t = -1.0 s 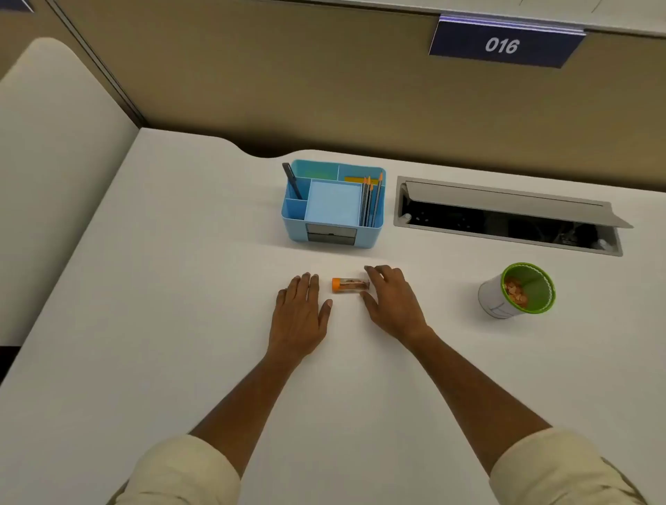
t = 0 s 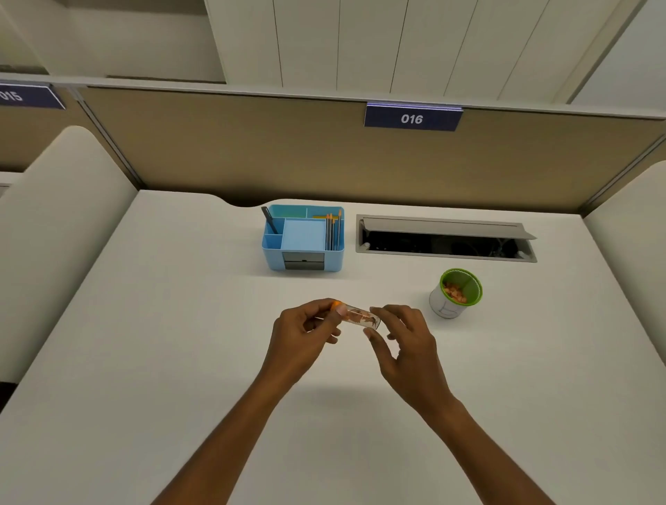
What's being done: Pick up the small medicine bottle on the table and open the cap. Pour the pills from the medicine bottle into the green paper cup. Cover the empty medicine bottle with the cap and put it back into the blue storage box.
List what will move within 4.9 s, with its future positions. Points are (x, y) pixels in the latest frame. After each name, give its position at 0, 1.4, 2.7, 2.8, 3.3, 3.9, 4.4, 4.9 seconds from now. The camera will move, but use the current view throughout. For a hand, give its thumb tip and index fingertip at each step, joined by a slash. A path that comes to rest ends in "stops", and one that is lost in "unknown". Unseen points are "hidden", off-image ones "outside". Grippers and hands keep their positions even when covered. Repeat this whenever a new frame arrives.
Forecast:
small clear medicine bottle: (360, 317) (397, 322) (476, 286) (476, 286) (473, 288) (393, 295) (362, 331) (347, 363)
orange bottle cap: (337, 307) (389, 320) (372, 311) (372, 312) (367, 301) (352, 291) (325, 332) (310, 371)
left hand: (341, 306)/(342, 300) (386, 307)/(393, 312) (364, 308)/(371, 304) (362, 308)/(370, 304) (359, 299)/(364, 292) (342, 289)/(351, 276) (323, 332)/(330, 310) (304, 357)/(320, 353)
right hand: (368, 333)/(372, 308) (382, 326)/(390, 297) (482, 295)/(484, 272) (482, 296)/(482, 280) (467, 295)/(475, 284) (396, 309)/(396, 282) (362, 345)/(357, 315) (342, 377)/(336, 345)

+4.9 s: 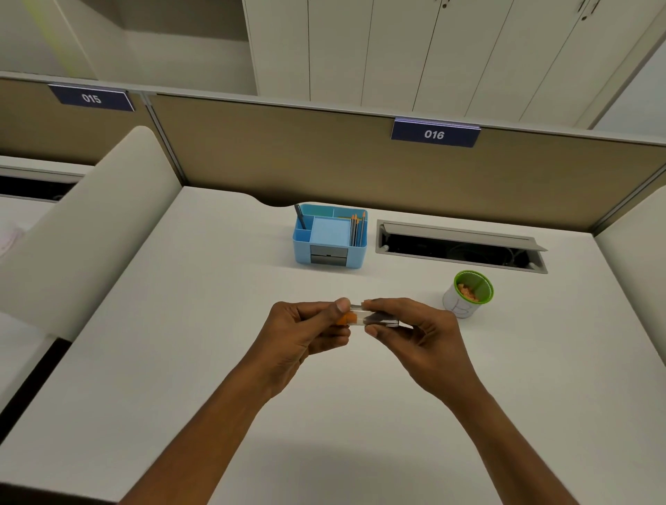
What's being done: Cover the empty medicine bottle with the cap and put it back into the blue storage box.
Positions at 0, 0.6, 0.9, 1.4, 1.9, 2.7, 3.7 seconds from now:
small clear medicine bottle: (376, 318) (376, 321) (384, 314) (383, 310) (376, 284) (363, 224) (336, 233)
orange bottle cap: (347, 318) (348, 319) (356, 314) (362, 304) (351, 281) (345, 220) (322, 232)
left hand: (344, 302)/(353, 306) (346, 300)/(357, 312) (351, 301)/(361, 298) (364, 303)/(372, 289) (350, 275)/(355, 269) (320, 265)/(306, 251) (319, 298)/(306, 279)
right hand: (371, 328)/(367, 301) (370, 330)/(367, 304) (379, 319)/(371, 296) (387, 305)/(374, 315) (373, 297)/(377, 264) (368, 232)/(370, 218) (340, 237)/(343, 226)

